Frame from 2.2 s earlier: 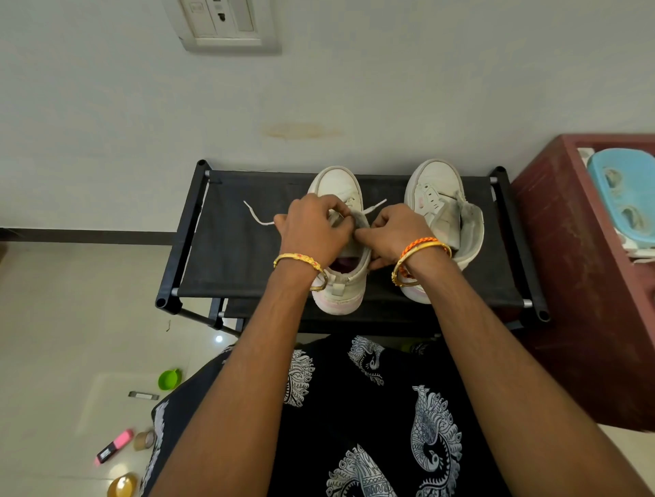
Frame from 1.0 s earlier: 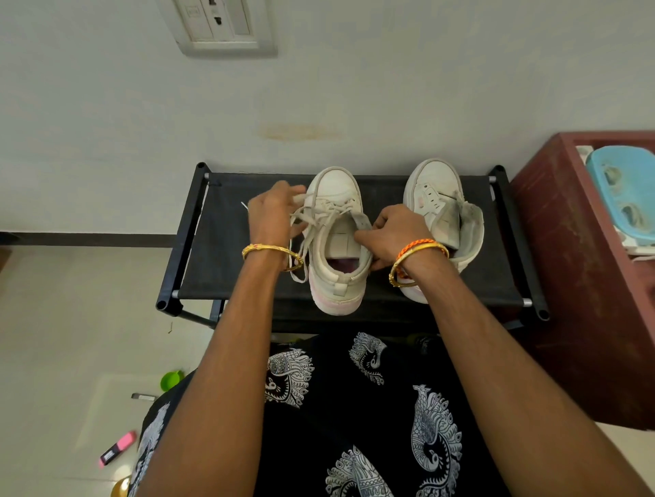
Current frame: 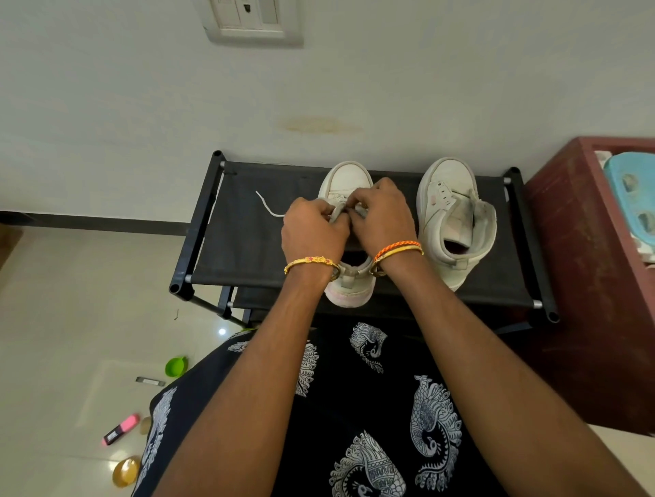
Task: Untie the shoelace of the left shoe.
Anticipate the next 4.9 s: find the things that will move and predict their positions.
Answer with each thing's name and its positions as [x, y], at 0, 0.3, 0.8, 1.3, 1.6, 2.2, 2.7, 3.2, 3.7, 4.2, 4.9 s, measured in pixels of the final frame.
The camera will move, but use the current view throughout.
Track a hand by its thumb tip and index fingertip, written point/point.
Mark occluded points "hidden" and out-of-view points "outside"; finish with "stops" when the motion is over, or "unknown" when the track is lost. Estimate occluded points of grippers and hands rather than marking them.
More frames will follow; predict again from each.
white shoelace: [348, 208] [351, 198] [348, 203] [348, 188] [359, 201] [353, 205] [360, 201] [352, 203] [367, 204] [386, 197] [367, 204]
left hand: [341, 209]/[335, 212] [337, 211]/[339, 214] [334, 214]/[342, 216] [336, 213]/[342, 215] [336, 212]/[337, 208] [338, 208]/[337, 208] [340, 208]/[341, 211] [340, 209]/[337, 217] [342, 208]/[337, 216] [353, 208]/[346, 180] [356, 197]/[356, 197]
right hand: [350, 204]/[350, 197] [363, 187]/[364, 190] [349, 198]/[349, 199] [363, 176]/[358, 173] [377, 176]/[369, 176] [349, 207]/[343, 208] [367, 180]/[367, 183] [353, 204]/[360, 213] [378, 168]/[383, 171] [410, 166]/[431, 136] [366, 213]/[378, 215]

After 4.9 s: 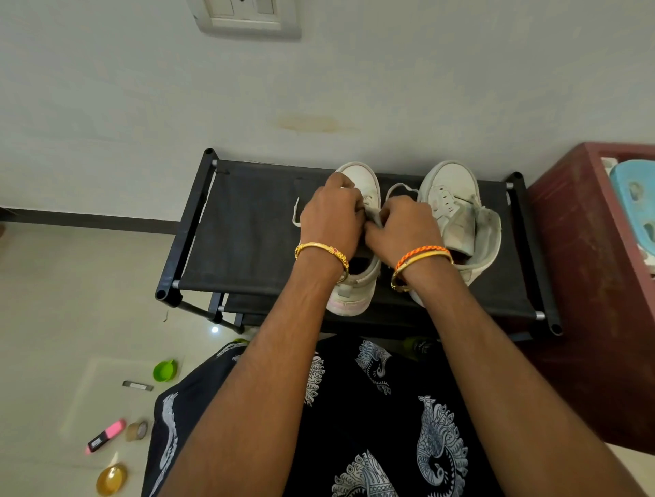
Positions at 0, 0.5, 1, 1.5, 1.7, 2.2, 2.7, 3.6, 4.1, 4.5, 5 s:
white shoelace: [368, 209] [346, 203] [374, 207] [333, 199] [341, 203] [363, 206] [338, 182] [331, 194] [315, 200] [300, 209] [344, 203]
left hand: [357, 202]/[356, 202] [320, 192]/[324, 195] [358, 202]/[354, 198] [303, 180]/[307, 182] [327, 180]/[330, 179] [359, 199]/[357, 198] [318, 153]/[317, 152] [322, 174]/[331, 174] [288, 177]/[293, 174] [348, 219]/[333, 212] [336, 219]/[343, 213]
right hand: [367, 219]/[379, 221] [366, 221]/[379, 225] [365, 231]/[383, 222] [364, 229]/[383, 216] [364, 232]/[380, 222] [364, 234]/[380, 220] [364, 232]/[380, 223] [367, 234]/[379, 228] [372, 236]/[386, 221] [360, 238]/[353, 199] [354, 214]/[347, 210]

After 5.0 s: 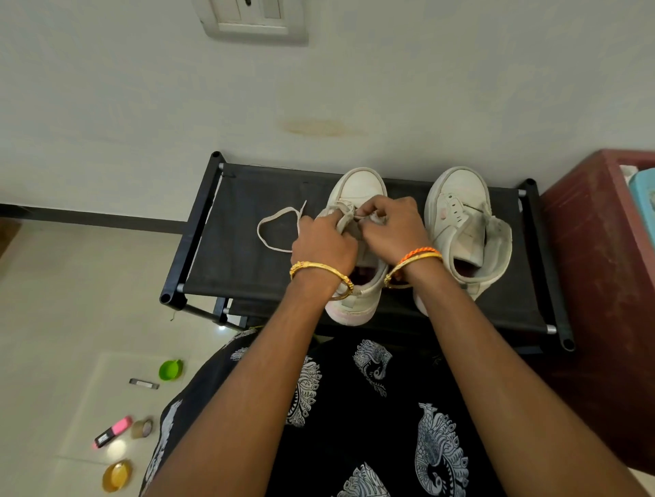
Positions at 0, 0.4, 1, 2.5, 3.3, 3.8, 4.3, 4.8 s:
white shoelace: [348, 210] [372, 206] [353, 213] [360, 196] [352, 211] [379, 208] [358, 218] [363, 207]
left hand: [340, 226]/[348, 219] [340, 228]/[345, 220] [340, 234]/[350, 223] [343, 232]/[336, 227] stops
right hand: [359, 221]/[352, 216] [389, 206]/[386, 204] [361, 219]/[353, 214] [376, 175]/[376, 172] [357, 213]/[353, 212] [384, 171]/[389, 175] [362, 219]/[356, 209] [379, 183]/[379, 190]

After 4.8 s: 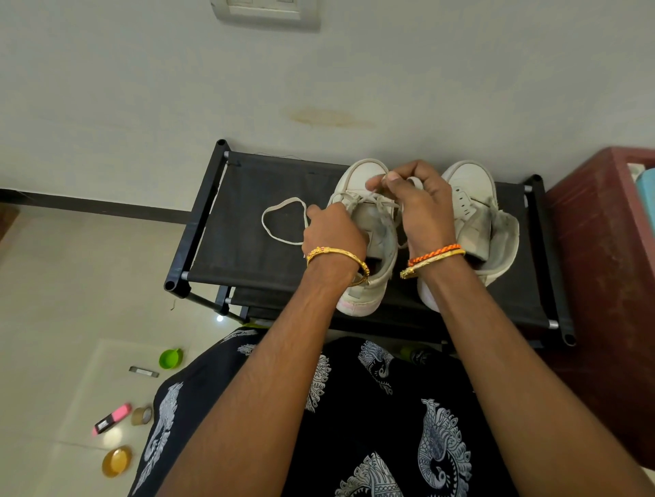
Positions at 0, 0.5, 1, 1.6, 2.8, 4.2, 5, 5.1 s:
white shoelace: [374, 197] [398, 206] [385, 201] [362, 193] [351, 187] [353, 195] [357, 187] [356, 182]
left hand: [353, 228]/[342, 218] [362, 217]/[339, 204] [365, 198]/[374, 186] [345, 186]/[348, 194] [330, 160]/[325, 157] [351, 180]/[349, 172] [360, 190]/[364, 181] [352, 179]/[356, 171]
right hand: [389, 174]/[389, 181] [422, 167]/[454, 138] [378, 223]/[390, 228] [382, 223]/[395, 234] [387, 226]/[399, 234] stops

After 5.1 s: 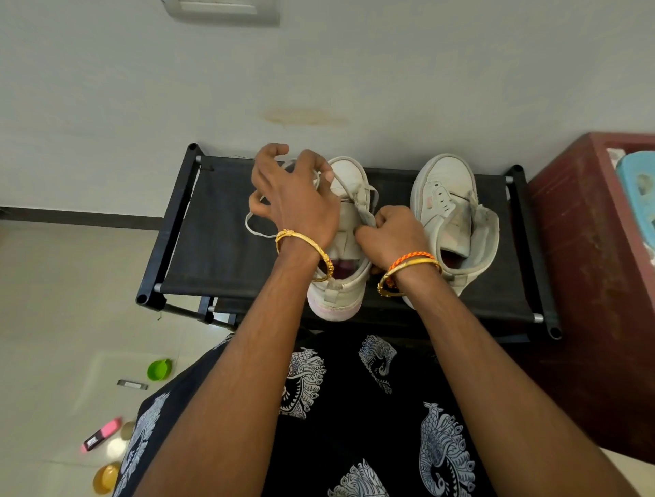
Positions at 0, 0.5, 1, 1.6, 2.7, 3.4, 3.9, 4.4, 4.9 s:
white shoelace: [327, 182] [306, 181] [335, 197] [297, 184] [307, 197] [328, 195] [312, 198] [345, 172] [323, 196]
left hand: [323, 180]/[327, 171] [313, 163]/[312, 155] [338, 192]/[337, 189] [267, 165]/[264, 162] [322, 222]/[320, 197] [324, 220]/[326, 200] [324, 219]/[324, 201] [315, 219]/[323, 197] [323, 219]/[324, 199]
right hand: [359, 229]/[373, 235] [360, 230]/[375, 237] [359, 232]/[374, 236] [359, 229]/[377, 235] [339, 194]/[334, 194] [382, 166]/[372, 170] [334, 196]/[332, 198] [372, 140]/[375, 137] [330, 198]/[329, 204]

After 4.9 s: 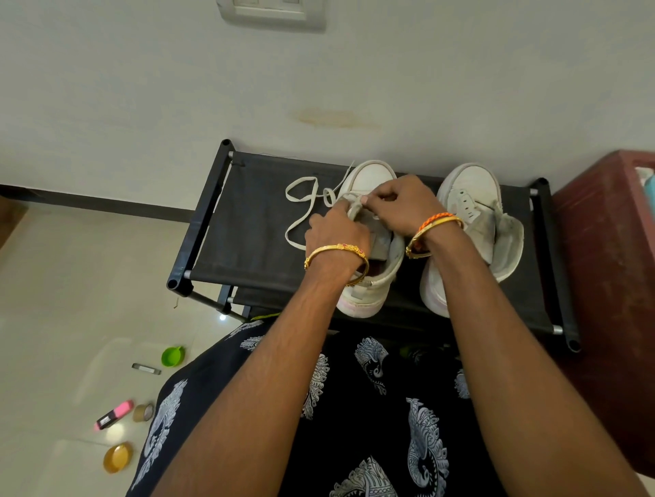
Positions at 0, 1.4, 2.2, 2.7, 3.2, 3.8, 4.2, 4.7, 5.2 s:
white shoelace: [353, 197] [360, 191] [351, 199] [396, 199] [389, 202] [382, 199] [370, 184] [392, 198] [375, 169]
left hand: [352, 219]/[352, 200] [349, 219]/[353, 204] [351, 220]/[353, 205] [355, 214]/[343, 209] [374, 203]/[384, 194] [379, 197]/[385, 197] [350, 178]/[365, 174] [379, 190]/[379, 187] [367, 157]/[366, 155]
right hand: [361, 200]/[358, 205] [367, 182]/[369, 180] [366, 199]/[364, 211] [433, 166]/[438, 168] [383, 235]/[395, 207] [382, 227]/[395, 212] [385, 226]/[398, 218] stops

